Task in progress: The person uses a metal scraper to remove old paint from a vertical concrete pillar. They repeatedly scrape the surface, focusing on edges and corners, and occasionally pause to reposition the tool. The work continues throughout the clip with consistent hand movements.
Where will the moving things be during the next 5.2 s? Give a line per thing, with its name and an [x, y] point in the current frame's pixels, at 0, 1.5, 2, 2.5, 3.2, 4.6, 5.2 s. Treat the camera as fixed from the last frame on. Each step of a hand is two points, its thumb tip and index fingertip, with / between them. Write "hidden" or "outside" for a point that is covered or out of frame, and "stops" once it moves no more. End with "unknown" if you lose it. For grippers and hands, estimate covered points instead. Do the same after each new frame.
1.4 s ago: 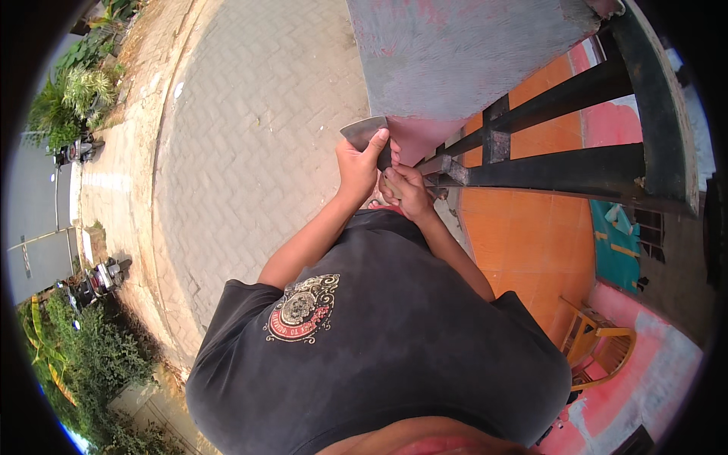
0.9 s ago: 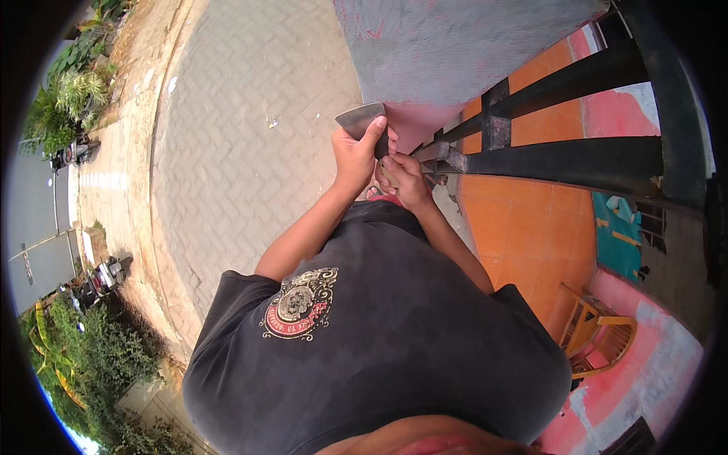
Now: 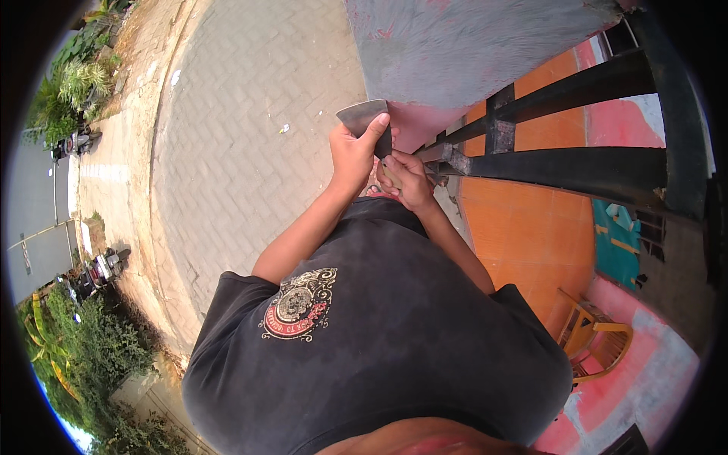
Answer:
metal scraper with wooden handle: [381, 138] [384, 139] [384, 139] [382, 137] [380, 113] [416, 157] [397, 168]
left hand: [385, 117]/[385, 116] [388, 117]/[389, 118] [387, 115]/[388, 115] [387, 113]/[387, 113] [333, 121]/[350, 125] [418, 214]/[430, 197] [360, 187]/[386, 173]
right hand: [388, 157]/[382, 170] [391, 158]/[388, 169] [391, 155]/[385, 165] [390, 154]/[379, 158] [389, 135]/[379, 146] [412, 187]/[419, 181] [378, 165]/[388, 158]

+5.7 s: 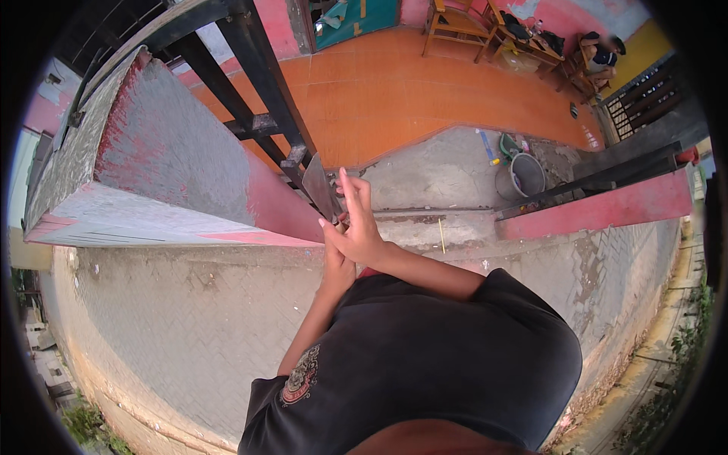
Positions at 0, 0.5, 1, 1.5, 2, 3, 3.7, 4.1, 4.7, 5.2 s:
metal scraper with wooden handle: [325, 200] [319, 194] [270, 217] [276, 233] [274, 230] [268, 210] [268, 207] [268, 187] [266, 179] [269, 203]
left hand: [355, 240]/[343, 215] [359, 238]/[344, 210] [317, 263]/[316, 246] [327, 266]/[325, 251] [324, 268]/[321, 251] [316, 257]/[318, 247] [321, 253]/[322, 250] [321, 243]/[322, 237] [317, 233]/[317, 226] [316, 251]/[319, 242]
right hand: [328, 222]/[335, 178] [327, 211]/[313, 180] [277, 231]/[262, 209] [278, 231]/[258, 213] [275, 231]/[258, 213] [273, 218]/[257, 196] [271, 203]/[254, 180] [274, 198]/[257, 176] [272, 191]/[253, 169] [273, 207]/[257, 186]

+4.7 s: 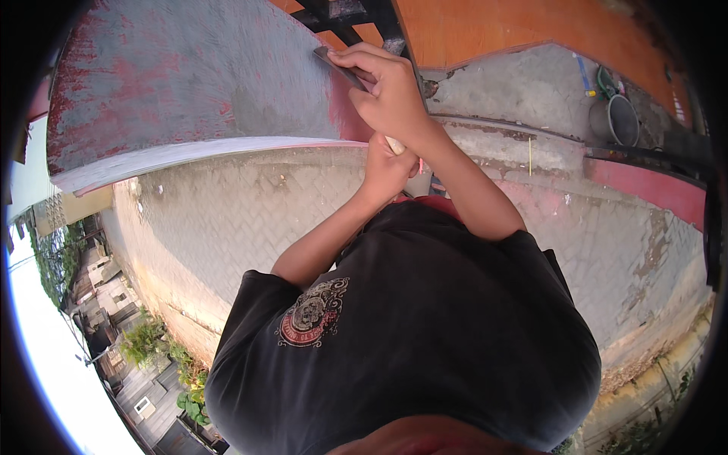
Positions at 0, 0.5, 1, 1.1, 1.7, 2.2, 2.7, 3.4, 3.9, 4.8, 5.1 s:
metal scraper with wooden handle: [351, 78] [356, 107] [360, 117] [365, 144] [365, 148] [363, 143] [361, 132] [358, 123] [353, 65] [424, 170] [396, 237]
left hand: [417, 146]/[417, 137] [412, 166]/[417, 155] [425, 189]/[423, 160] [428, 198]/[426, 171] [426, 200]/[431, 180] [423, 188]/[423, 171] [422, 188]/[423, 172] [421, 179]/[420, 165] [414, 137]/[407, 113] [403, 258]/[407, 239] [396, 260]/[395, 235]
right hand: [361, 93]/[335, 67] [364, 112]/[341, 88] [366, 133]/[346, 108] [366, 140]/[345, 117] [371, 149]/[350, 130] [364, 141]/[347, 123] [366, 137]/[349, 116] [361, 125]/[341, 104] [354, 73]/[338, 48] [419, 197]/[426, 165] [398, 247]/[397, 220]

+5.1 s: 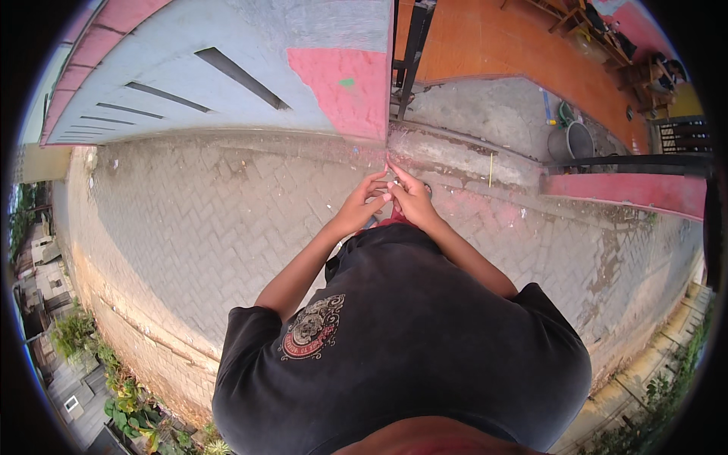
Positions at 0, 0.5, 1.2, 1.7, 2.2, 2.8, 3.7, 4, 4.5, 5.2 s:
metal scraper with wooden handle: [389, 173] [456, 141] [457, 86] [426, 54] [409, 48] [401, 62] [388, 75] [404, 56] [384, 67] [401, 59]
left hand: [387, 195]/[386, 174] [450, 132]/[449, 127] [448, 79]/[446, 76] [409, 53]/[408, 50] [387, 54]/[384, 52] [384, 57]/[378, 61] [379, 77]/[367, 79] [390, 52]/[382, 57] [373, 60]/[366, 64] [384, 54]/[378, 59]
right hand: [391, 182]/[391, 157] [471, 169]/[471, 134] [488, 95]/[468, 92] [456, 46]/[443, 50] [426, 36]/[423, 43] [419, 59]/[407, 72] [404, 60]/[398, 73] [413, 49]/[428, 56] [400, 56]/[397, 68] [413, 52]/[412, 64]

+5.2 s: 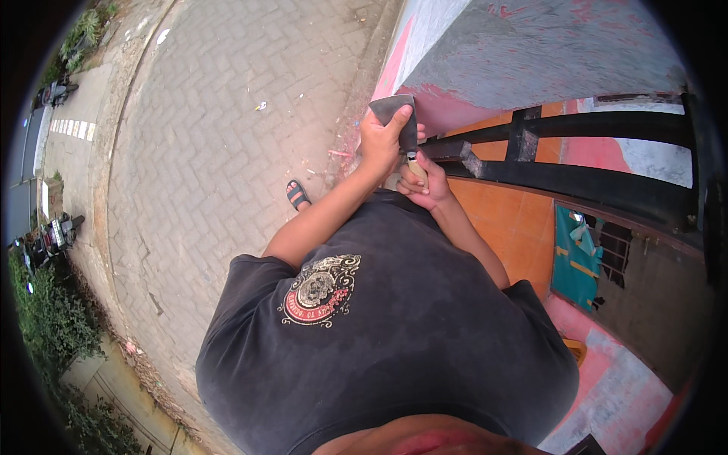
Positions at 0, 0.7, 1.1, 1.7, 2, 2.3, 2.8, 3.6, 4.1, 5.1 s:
metal scraper with wooden handle: [407, 133] [401, 133] [398, 135] [396, 131] [397, 132] [396, 129] [371, 86] [369, 89] [411, 134] [372, 105]
left hand: [407, 107]/[406, 106] [400, 103]/[400, 105] [396, 101]/[396, 101] [396, 101]/[397, 100] [398, 101]/[397, 100] [400, 100]/[399, 98] [350, 58]/[357, 59] [364, 60]/[366, 65] [411, 107]/[411, 107] [361, 69]/[365, 71]
right hand: [422, 152]/[406, 149] [417, 153]/[401, 149] [414, 154]/[402, 153] [410, 148]/[396, 160] [409, 148]/[396, 154] [406, 146]/[394, 158] [398, 122]/[380, 105] [394, 119]/[376, 107] [428, 153]/[411, 137] [395, 121]/[375, 113]

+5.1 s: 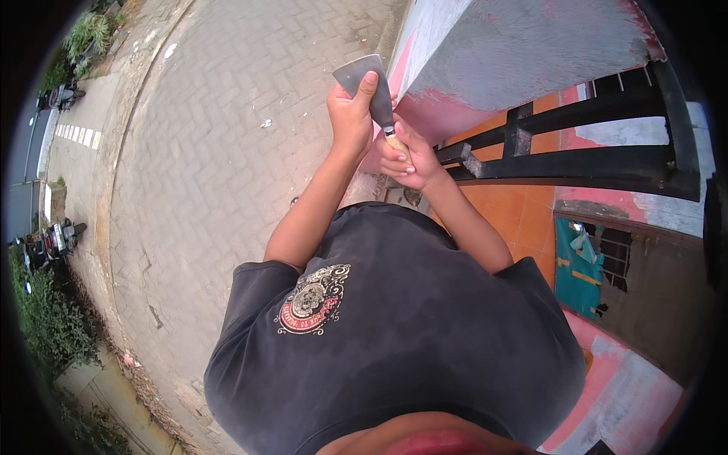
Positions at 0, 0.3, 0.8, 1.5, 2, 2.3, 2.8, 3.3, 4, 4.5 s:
metal scraper with wooden handle: [380, 107] [415, 137] [407, 134] [405, 131] [408, 134] [404, 129] [405, 130] [407, 133] [406, 132] [405, 127]
left hand: [370, 72]/[373, 76] [413, 110]/[414, 110] [409, 106]/[411, 109] [403, 111]/[401, 112] stops
right hand: [401, 122]/[382, 115] [429, 152]/[415, 143] [407, 152]/[401, 141] [410, 152]/[420, 125] stops

